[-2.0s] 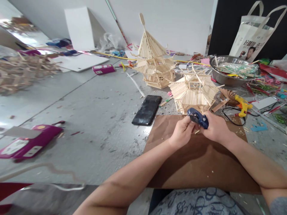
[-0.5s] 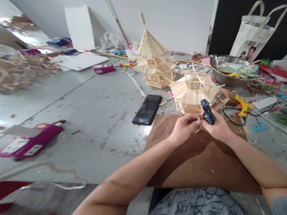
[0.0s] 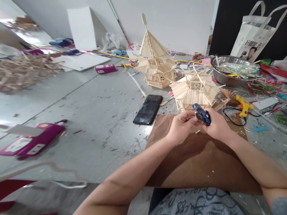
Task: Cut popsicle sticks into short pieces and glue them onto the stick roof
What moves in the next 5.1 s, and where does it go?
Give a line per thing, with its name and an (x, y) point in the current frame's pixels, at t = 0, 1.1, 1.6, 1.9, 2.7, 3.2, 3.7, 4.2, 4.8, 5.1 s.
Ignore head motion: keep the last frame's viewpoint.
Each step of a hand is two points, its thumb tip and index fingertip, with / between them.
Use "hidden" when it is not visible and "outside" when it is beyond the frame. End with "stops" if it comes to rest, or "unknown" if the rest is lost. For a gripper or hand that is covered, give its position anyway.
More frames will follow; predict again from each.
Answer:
blue cutting pliers: (203, 115) (208, 113) (210, 113) (205, 114) (201, 117) stops
short wooden stick: (196, 114) (199, 120) (196, 118) (195, 114) (194, 115) (193, 116) hidden hidden hidden hidden
left hand: (200, 119)/(197, 117) (202, 119)/(198, 122) (201, 119)/(197, 120) (200, 118)/(197, 114) (194, 120)/(197, 124) (194, 120)/(196, 125) (196, 121)/(197, 125) stops

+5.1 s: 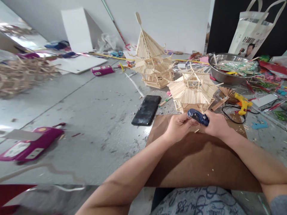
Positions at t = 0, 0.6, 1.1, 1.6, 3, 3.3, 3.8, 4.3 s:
blue cutting pliers: (200, 118) (199, 117) (199, 118) (204, 112) (211, 121) (216, 128) stops
left hand: (196, 120)/(196, 124) (195, 120)/(195, 123) (195, 120)/(194, 125) (196, 117)/(195, 123) (188, 109)/(186, 114) (191, 113)/(190, 119) (186, 95)/(181, 102) (159, 84)/(166, 89)
right hand: (200, 124)/(203, 118) (200, 123)/(202, 116) (200, 124)/(203, 117) (202, 120)/(202, 115) (205, 127)/(213, 119) (206, 115)/(204, 109) (212, 97)/(210, 99) (227, 87)/(225, 91)

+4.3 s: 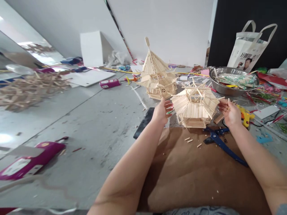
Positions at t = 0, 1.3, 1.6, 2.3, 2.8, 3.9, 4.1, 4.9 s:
yellow hot glue gun: (245, 115) (245, 115) (245, 115) (245, 115) (245, 115) (244, 112) (244, 112) (256, 94)
short wooden stick: hidden hidden hidden hidden (213, 118) (177, 88) (176, 89) (180, 87)
left hand: (163, 97)/(169, 103) (161, 93)/(174, 94) (164, 88)/(175, 93) (200, 108)/(200, 105) (211, 121)/(216, 119) (177, 90)/(176, 91) (178, 91)/(176, 92) (180, 90)/(179, 91)
right hand: (229, 100)/(227, 104) (224, 106)/(223, 108) (222, 106)/(221, 110) (215, 120)/(214, 120) (215, 121)/(212, 123) unknown

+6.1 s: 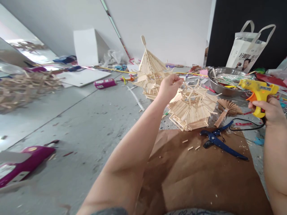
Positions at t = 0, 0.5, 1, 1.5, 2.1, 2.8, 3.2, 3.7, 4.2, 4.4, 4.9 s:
yellow hot glue gun: (260, 92) (226, 86) (202, 84) (200, 85) (199, 85) (201, 84) (201, 84) (203, 84) (203, 83) (203, 84) (222, 87)
short wooden stick: (183, 80) (178, 84) (179, 85) (178, 85) (178, 85) (179, 86) stops
left hand: (181, 81)/(180, 83) (177, 85)/(176, 87) (178, 86)/(178, 88) (177, 87)/(178, 88) (176, 87)/(178, 88) (178, 88)/(179, 90) stops
right hand: (252, 103)/(253, 100) (220, 100)/(218, 98) (198, 92)/(203, 94) (195, 93)/(203, 95) (195, 94)/(202, 94) (196, 93)/(203, 93) (197, 94)/(205, 96) (197, 93)/(202, 92) (198, 93)/(202, 91) (198, 93)/(203, 92) (220, 90)/(219, 94)

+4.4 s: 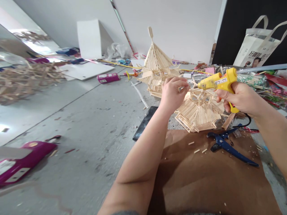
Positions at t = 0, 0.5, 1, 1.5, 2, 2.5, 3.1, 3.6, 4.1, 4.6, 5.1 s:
yellow hot glue gun: (223, 83) (245, 88) (263, 92) (262, 93) (263, 92) (263, 92) (262, 94) stops
right hand: (213, 93)/(217, 92) (239, 91)/(235, 95) (262, 95)/(253, 98) (262, 96)/(252, 97) (262, 96)/(254, 99) (263, 97)/(253, 97) (263, 98)/(253, 101) (262, 98)/(252, 101) (260, 99)/(252, 103) (260, 99)/(251, 104) (260, 99)/(250, 105)

